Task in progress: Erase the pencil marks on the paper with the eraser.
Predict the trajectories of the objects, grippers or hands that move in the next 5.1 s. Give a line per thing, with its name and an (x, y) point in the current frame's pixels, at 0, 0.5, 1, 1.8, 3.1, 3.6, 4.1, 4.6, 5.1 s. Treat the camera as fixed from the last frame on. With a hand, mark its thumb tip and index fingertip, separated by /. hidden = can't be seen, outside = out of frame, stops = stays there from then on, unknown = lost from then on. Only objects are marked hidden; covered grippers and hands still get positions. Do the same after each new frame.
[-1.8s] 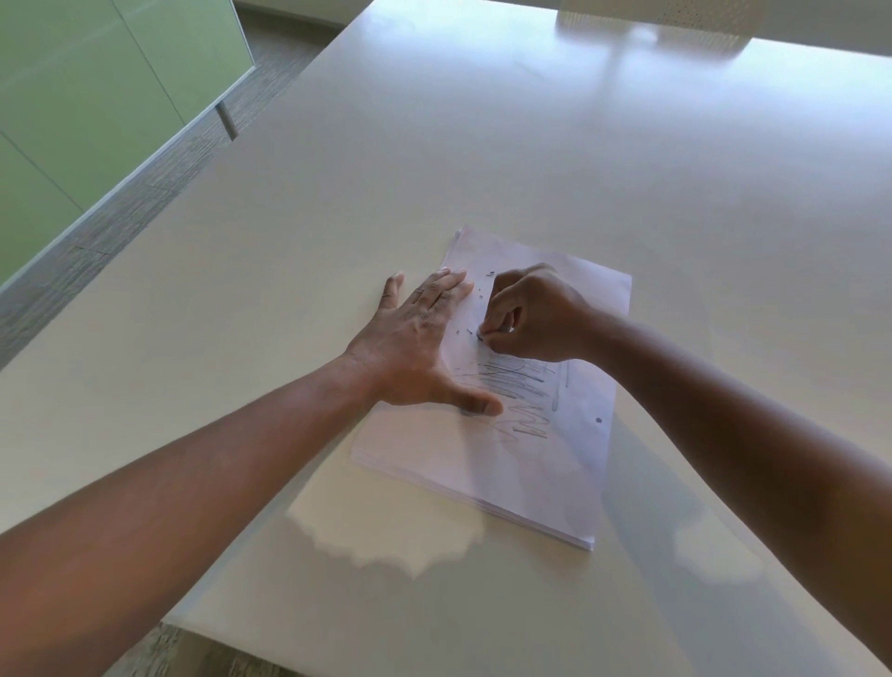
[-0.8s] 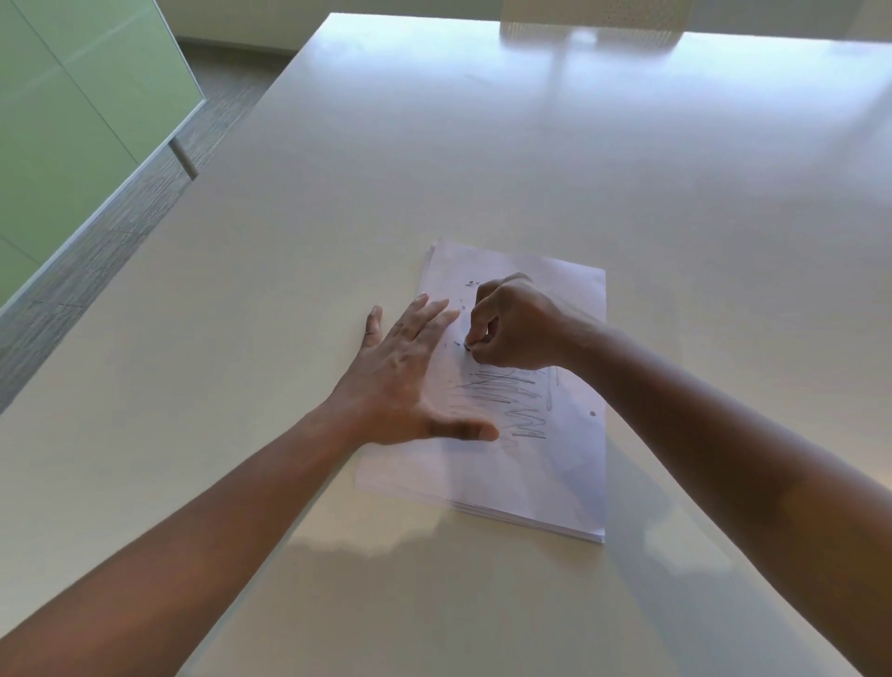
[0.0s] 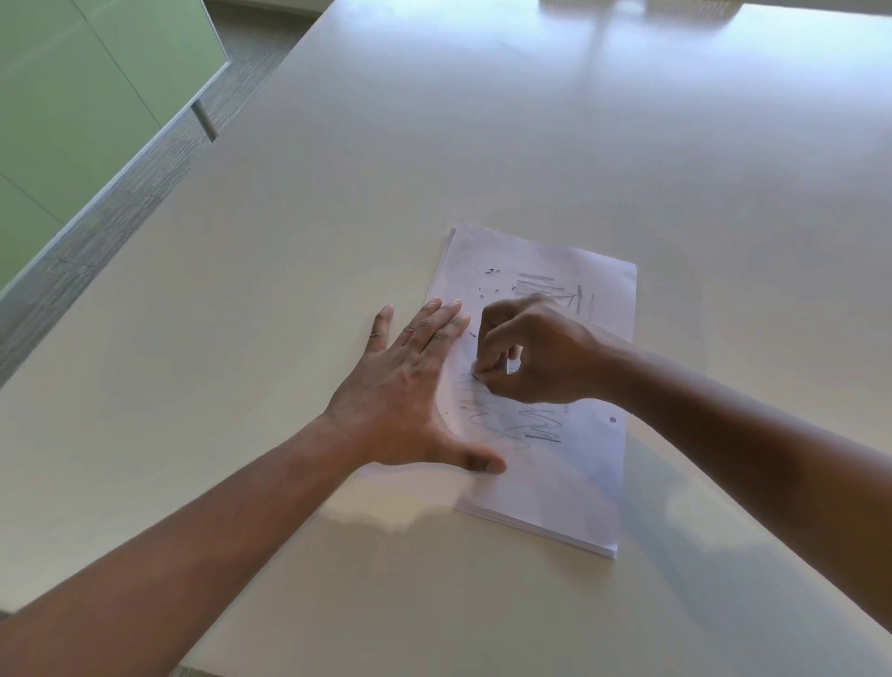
small eraser: (475, 371) (474, 372) (468, 366) (458, 360) (456, 393) (461, 381) (458, 384) (457, 382) (456, 376)
right hand: (488, 375)/(484, 380) (490, 374)/(484, 379) (479, 368)/(478, 373) (464, 358)/(463, 363) (464, 391)/(460, 395) (477, 377)/(469, 385) (460, 383)/(456, 387) (473, 371)/(464, 388) (475, 364)/(463, 382)

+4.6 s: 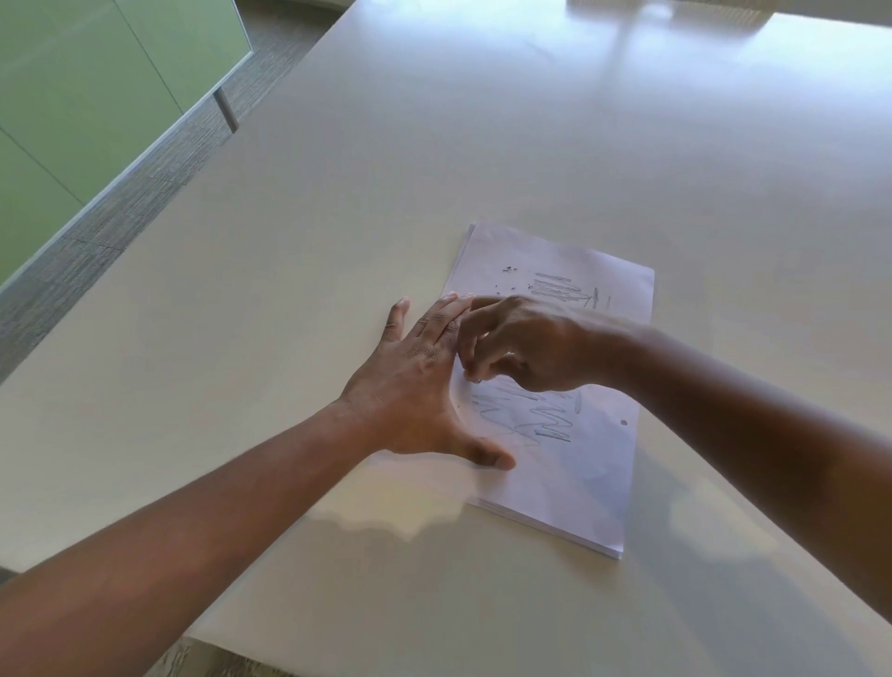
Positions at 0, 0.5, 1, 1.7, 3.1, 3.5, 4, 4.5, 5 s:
small eraser: (471, 377) (470, 371) (473, 374) (496, 379) (477, 379) (500, 373) (509, 362) (491, 369) (485, 362)
right hand: (488, 367)/(477, 383) (489, 359)/(477, 376) (491, 358)/(484, 376) (513, 365)/(506, 380) (492, 360)/(485, 378) (512, 359)/(506, 374) (517, 353)/(511, 361) (498, 370)/(497, 372) (492, 361)/(490, 368)

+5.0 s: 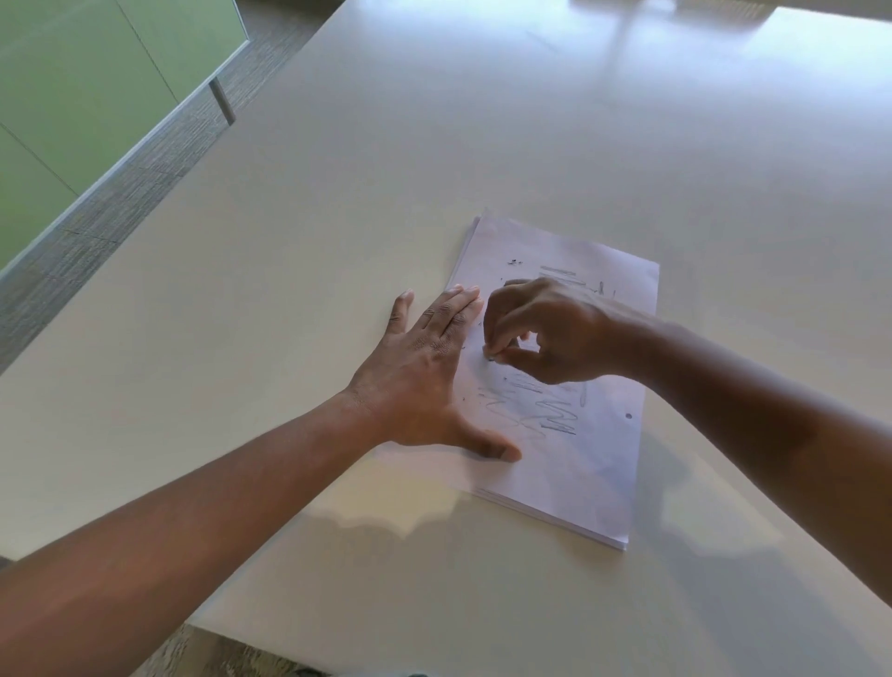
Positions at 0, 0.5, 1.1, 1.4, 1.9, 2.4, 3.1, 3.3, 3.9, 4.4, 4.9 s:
small eraser: (489, 355) (486, 374) (486, 407) (482, 391) (482, 402) (496, 402) (498, 395) (501, 394) (484, 376) (500, 380) (499, 385)
right hand: (496, 353)/(495, 360) (495, 376)/(490, 379) (497, 406)/(491, 407) (493, 391)/(488, 394) (487, 401)/(484, 405) (504, 387)/(499, 401) (506, 382)/(505, 395) (508, 381)/(506, 394) (497, 363)/(493, 378) (510, 371)/(509, 385) (510, 377)/(506, 390)

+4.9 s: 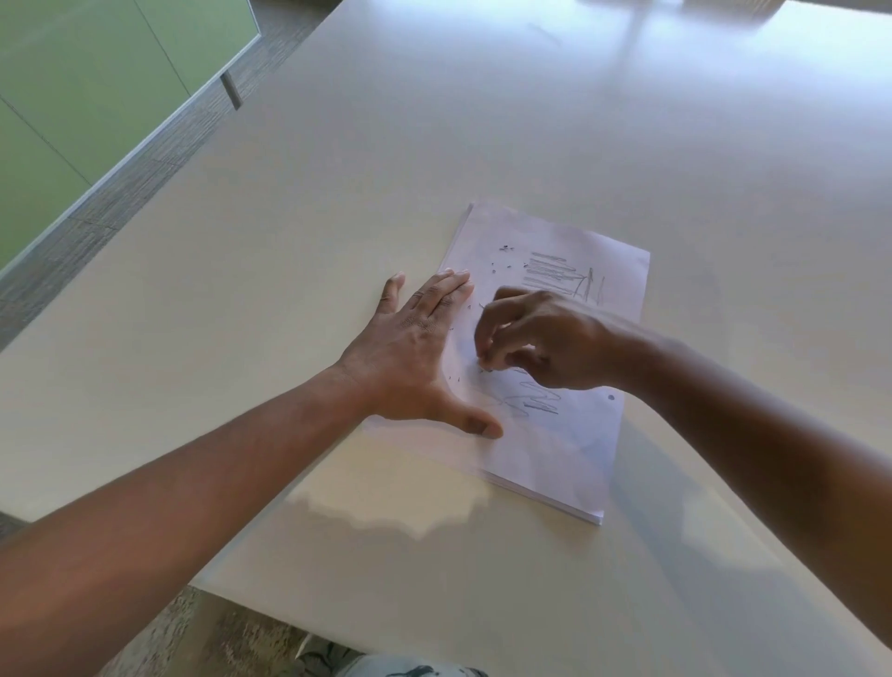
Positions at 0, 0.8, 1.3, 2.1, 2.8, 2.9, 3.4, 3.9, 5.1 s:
small eraser: (485, 366) (489, 375) (470, 367) (494, 386) (500, 353) (501, 358) (500, 363) (506, 365) (498, 359)
left hand: (501, 429)/(465, 278) (501, 429)/(466, 278) (501, 429)/(467, 276) (499, 429)/(466, 278) (497, 428)/(476, 283) (498, 428)/(478, 283) (501, 431)/(485, 291) (502, 433)/(484, 289) (543, 197)/(588, 207)
right hand: (497, 358)/(492, 370) (503, 363)/(500, 378) (487, 353)/(481, 369) (503, 371)/(501, 388) (505, 356)/(497, 352) (506, 358)/(498, 353) (509, 365)/(503, 360) (512, 367)/(509, 362) (501, 362)/(497, 357)

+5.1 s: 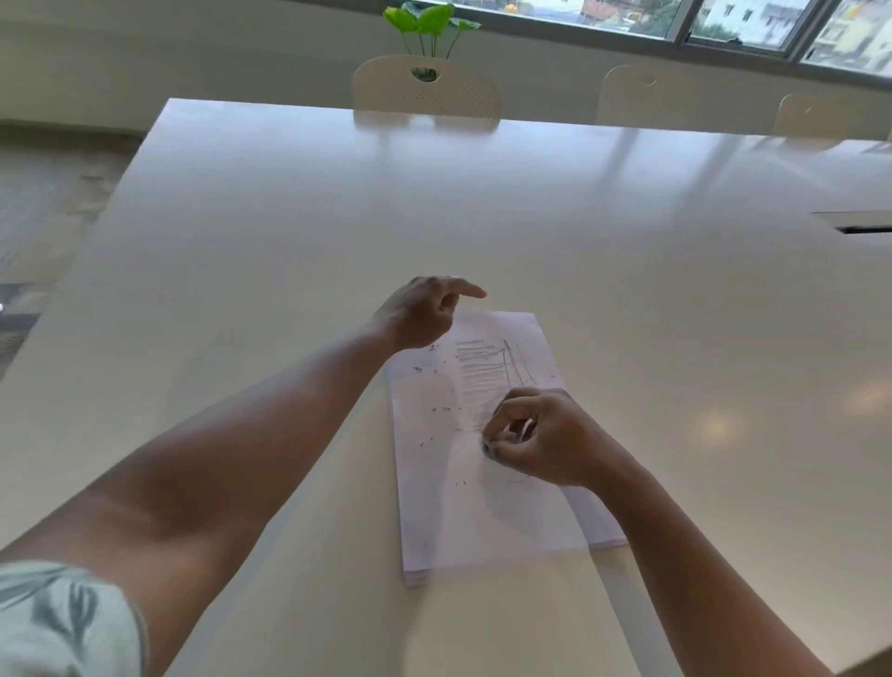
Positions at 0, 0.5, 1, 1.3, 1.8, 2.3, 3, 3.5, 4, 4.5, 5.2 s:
small eraser: (486, 445) (477, 347) (460, 336) (473, 338) (456, 341) (465, 339) (457, 332) (460, 333) (467, 332) (464, 331) (484, 335)
left hand: (446, 296)/(481, 294) (455, 310)/(486, 318) (461, 315)/(491, 318) (449, 316)/(495, 317) (460, 319)/(492, 316) (453, 320)/(494, 318) (460, 316)/(491, 308) (464, 314)/(492, 315) (462, 315)/(491, 320) (461, 316)/(490, 320) (445, 319)/(494, 318)
right hand: (488, 446)/(486, 444) (480, 350)/(477, 346) (467, 336)/(458, 337) (479, 333)/(471, 332) (464, 338)/(450, 342) (474, 334)/(461, 336) (462, 335)/(453, 339) (461, 338)/(454, 334) (467, 333)/(460, 331) (466, 329)/(458, 326) (489, 330)/(479, 331)

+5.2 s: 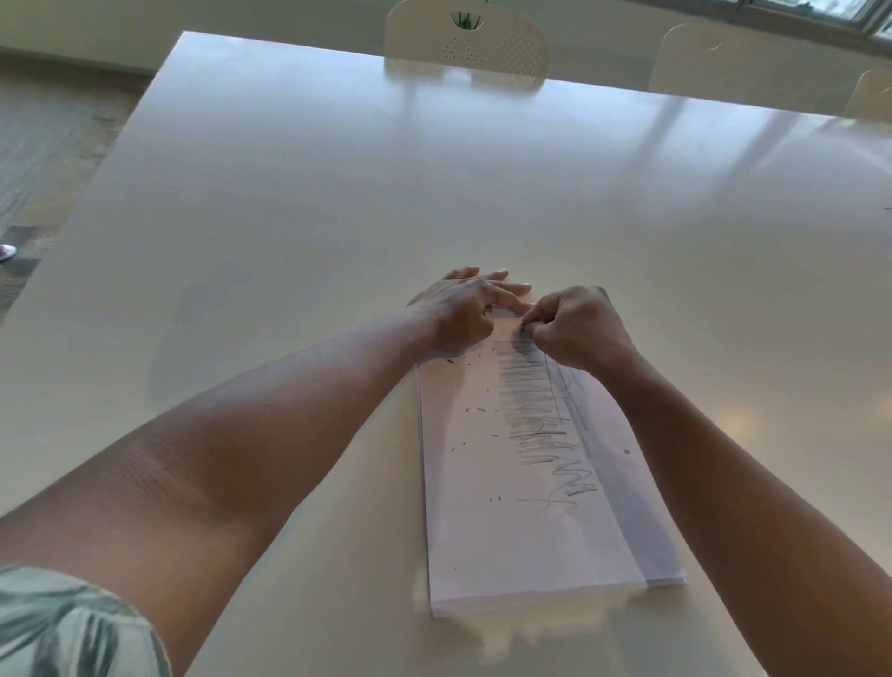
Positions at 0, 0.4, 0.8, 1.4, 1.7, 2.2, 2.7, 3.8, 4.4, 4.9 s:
small eraser: (525, 328) (528, 327) (520, 326) (514, 337) (511, 335) (522, 325) (513, 325) (496, 337) (498, 327) (500, 327)
left hand: (480, 305)/(535, 309) (481, 306)/(535, 309) (479, 309)/(535, 309) (482, 308)/(535, 308) (483, 307)/(535, 306) (482, 311)/(534, 307) (484, 306)/(533, 307) (507, 308)/(531, 315) stops
right hand: (532, 323)/(520, 323) (538, 321)/(522, 321) (529, 322)/(516, 320) (531, 333)/(511, 332) (527, 332)/(509, 331) (536, 322)/(521, 321) (527, 326)/(510, 323) (507, 337)/(497, 332) (504, 330)/(501, 323) (506, 331)/(501, 324)

